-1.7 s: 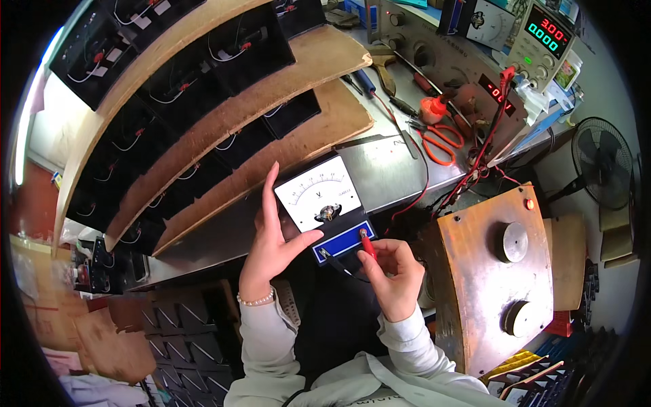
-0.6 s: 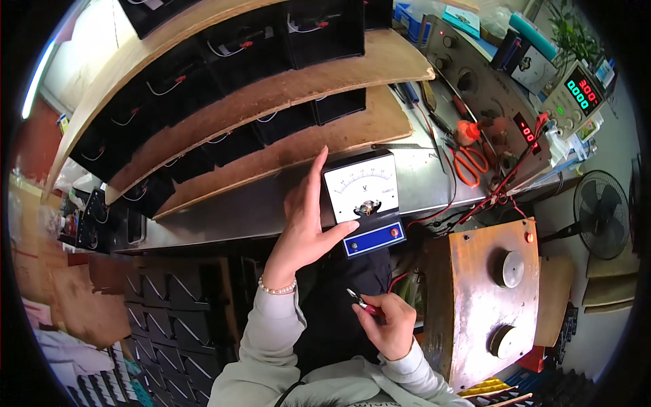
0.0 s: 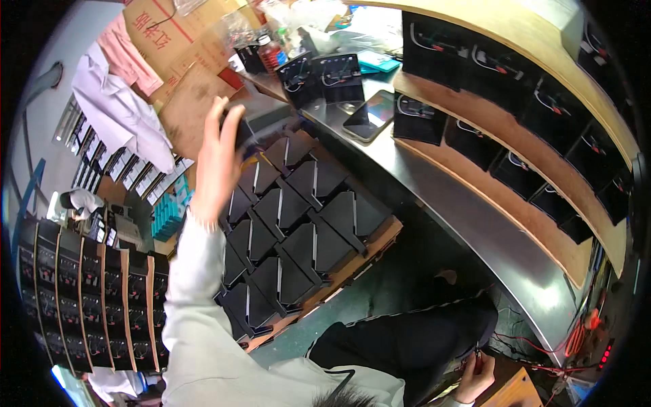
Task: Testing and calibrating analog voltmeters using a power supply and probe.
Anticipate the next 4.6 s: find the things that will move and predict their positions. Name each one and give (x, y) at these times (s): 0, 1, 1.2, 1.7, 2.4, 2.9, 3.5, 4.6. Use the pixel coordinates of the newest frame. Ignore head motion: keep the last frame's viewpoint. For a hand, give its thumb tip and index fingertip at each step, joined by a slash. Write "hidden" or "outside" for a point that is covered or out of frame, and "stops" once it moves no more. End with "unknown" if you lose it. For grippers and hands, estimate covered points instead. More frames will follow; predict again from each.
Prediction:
analog voltmeter with blue terminal panel: hidden hidden hidden hidden (532, 291) (523, 297) (523, 291) outside
red alligator clip test lead: (479, 362) (464, 376) (468, 366) (456, 384) (480, 369) (487, 345) (510, 341) hidden
black alligator clip test lead: hidden (466, 366) (470, 358) (460, 376) (483, 358) (489, 327) (493, 328) hidden
left hand: (237, 150)/(242, 109) (244, 124)/(249, 113) unknown
right hand: (473, 355)/(480, 352) (457, 363)/(465, 365) (462, 363)/(470, 365) (453, 379)/(461, 381) (476, 356)/(484, 360) (481, 332)/(492, 340) (504, 344)/(510, 352) outside

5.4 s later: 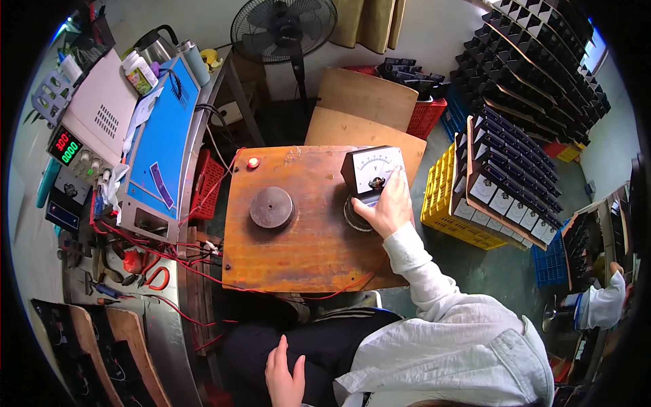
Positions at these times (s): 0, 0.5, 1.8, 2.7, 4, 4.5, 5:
analog voltmeter with blue terminal panel: (373, 176) (374, 174) (186, 387) (187, 387) outside outside hidden
red alligator clip test lead: hidden hidden (214, 371) (223, 367) (280, 343) (296, 314) (293, 318)
left hand: (302, 356)/(285, 337) (304, 358)/(287, 340) (205, 391)/(159, 399) (205, 391)/(154, 400) unknown
right hand: (356, 201)/(400, 165) (358, 201)/(399, 164) (223, 373)/(183, 346) (231, 373)/(225, 363) (281, 350)/(273, 346) (300, 320)/(294, 313) (297, 381)/(290, 374)

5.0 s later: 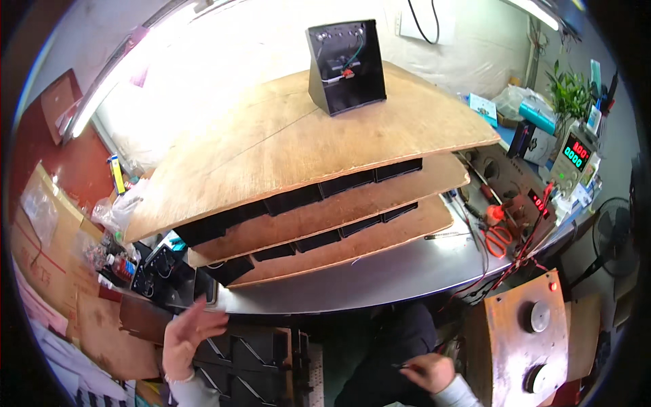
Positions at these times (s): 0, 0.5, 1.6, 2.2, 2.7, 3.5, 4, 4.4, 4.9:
analog voltmeter with blue terminal panel: (347, 67) (347, 67) hidden outside (196, 389) (219, 405) (313, 337) (414, 267) (422, 277)
plywood board: (305, 142) (292, 126) outside (188, 405) (209, 391) (215, 377) stops
red alligator clip test lead: (453, 358) (446, 355) (454, 347) (453, 348) (455, 352) (457, 353) (458, 350) (449, 349) (424, 331)
black alligator clip test lead: hidden hidden hidden hidden hidden hidden hidden (436, 343) (416, 321)
left hand: (196, 340)/(203, 296) (249, 173)/(253, 159) unknown
right hand: (402, 374)/(408, 367) (435, 360)/(441, 353) (444, 352)/(448, 346) (444, 352)/(449, 347) (446, 355)/(449, 351) (447, 359)/(450, 353) (448, 353)/(451, 348) (436, 351)/(444, 344) (419, 330)/(428, 324)

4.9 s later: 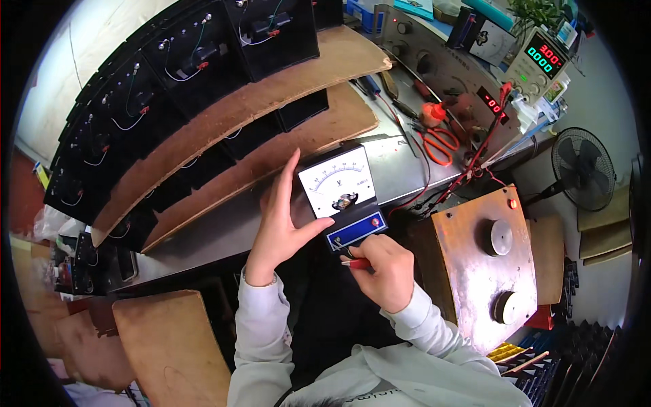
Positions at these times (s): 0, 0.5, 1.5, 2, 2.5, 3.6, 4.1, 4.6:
analog voltmeter with blue terminal panel: (342, 195) (343, 195) (340, 192) (362, 207) (520, 303) (519, 301) (501, 240) (332, 192)
red alligator clip test lead: (358, 264) (360, 264) (383, 230) hidden hidden hidden hidden (381, 223)
left hand: (332, 222)/(297, 153) (332, 222)/(289, 154) (331, 216)/(290, 151) (352, 240)/(321, 176) (399, 277)/(392, 282) (380, 312)/(389, 287) (353, 292)/(357, 267) (332, 217)/(282, 166)
right hand: (353, 262)/(361, 255) (353, 260)/(360, 254) (378, 238)/(392, 232) (346, 257)/(403, 200) (498, 303)/(529, 317) (497, 300)/(526, 318) (474, 257)/(523, 253) (356, 236)/(388, 175)

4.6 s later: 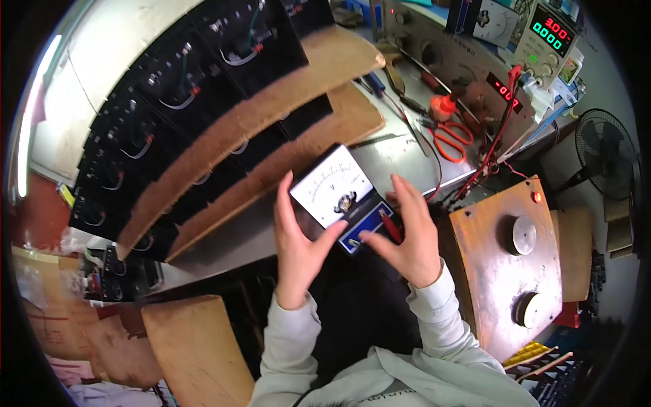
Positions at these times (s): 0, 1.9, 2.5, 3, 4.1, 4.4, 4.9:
analog voltmeter with blue terminal panel: (341, 197) (353, 195) (362, 193) (355, 193) (540, 216) (380, 225) (335, 212)
red alligator clip test lead: (392, 227) (394, 238) (441, 236) (401, 230) hidden hidden (382, 250)
black alligator clip test lead: hidden (363, 252) (380, 248) (373, 248) hidden hidden (348, 269)
left hand: (343, 222)/(291, 175) (350, 218)/(304, 155) (358, 217)/(310, 162) (356, 216)/(309, 163) (369, 281)/(365, 269) (358, 266)/(317, 230) (329, 236)/(289, 184)
right hand: (368, 240)/(396, 178) (387, 244)/(400, 238) (428, 241)/(435, 240) (395, 236)/(410, 228) (519, 224)/(555, 224) (378, 260)/(421, 204) (377, 259)/(391, 236)

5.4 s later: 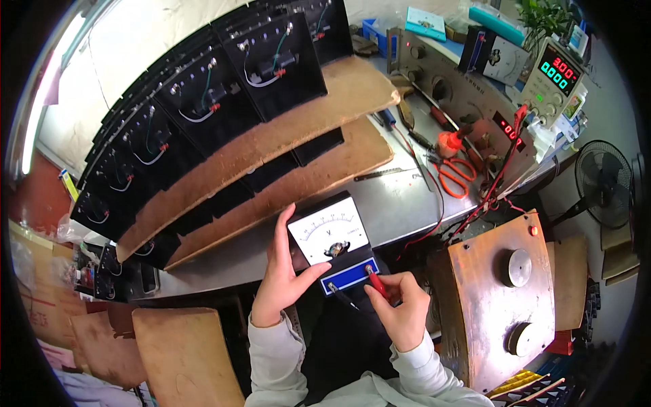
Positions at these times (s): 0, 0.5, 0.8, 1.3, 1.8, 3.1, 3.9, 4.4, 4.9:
analog voltmeter with blue terminal panel: (333, 242) (275, 309) outside hidden hidden hidden hidden hidden hidden
analog voltmeter with blue terminal panel: (203, 97) (203, 97) (203, 97) (203, 97) (215, 102) (338, 227) (340, 228) (334, 228) (423, 288)
red alligator clip test lead: (376, 283) (358, 337) (350, 317) (367, 303) (385, 327) (394, 309) (392, 273) (377, 262) hidden
black alligator clip test lead: (342, 297) (341, 333) (333, 319) (353, 320) (372, 321) (380, 299) (345, 281) (342, 283) hidden
left hand: (326, 266)/(288, 208) (284, 328)/(229, 306) outside outside/(162, 397) (235, 55)/(228, 39) (333, 248)/(297, 194) (330, 248)/(293, 187) (333, 252)/(289, 186) (396, 331)/(395, 286)
right hand: (368, 288)/(379, 281) (346, 338)/(348, 333) (334, 323)/(334, 316) (354, 307)/(360, 300) (371, 330)/(377, 320) (375, 306)/(386, 302) (384, 277)/(397, 273) (372, 270)/(387, 256) (410, 322)/(469, 283)

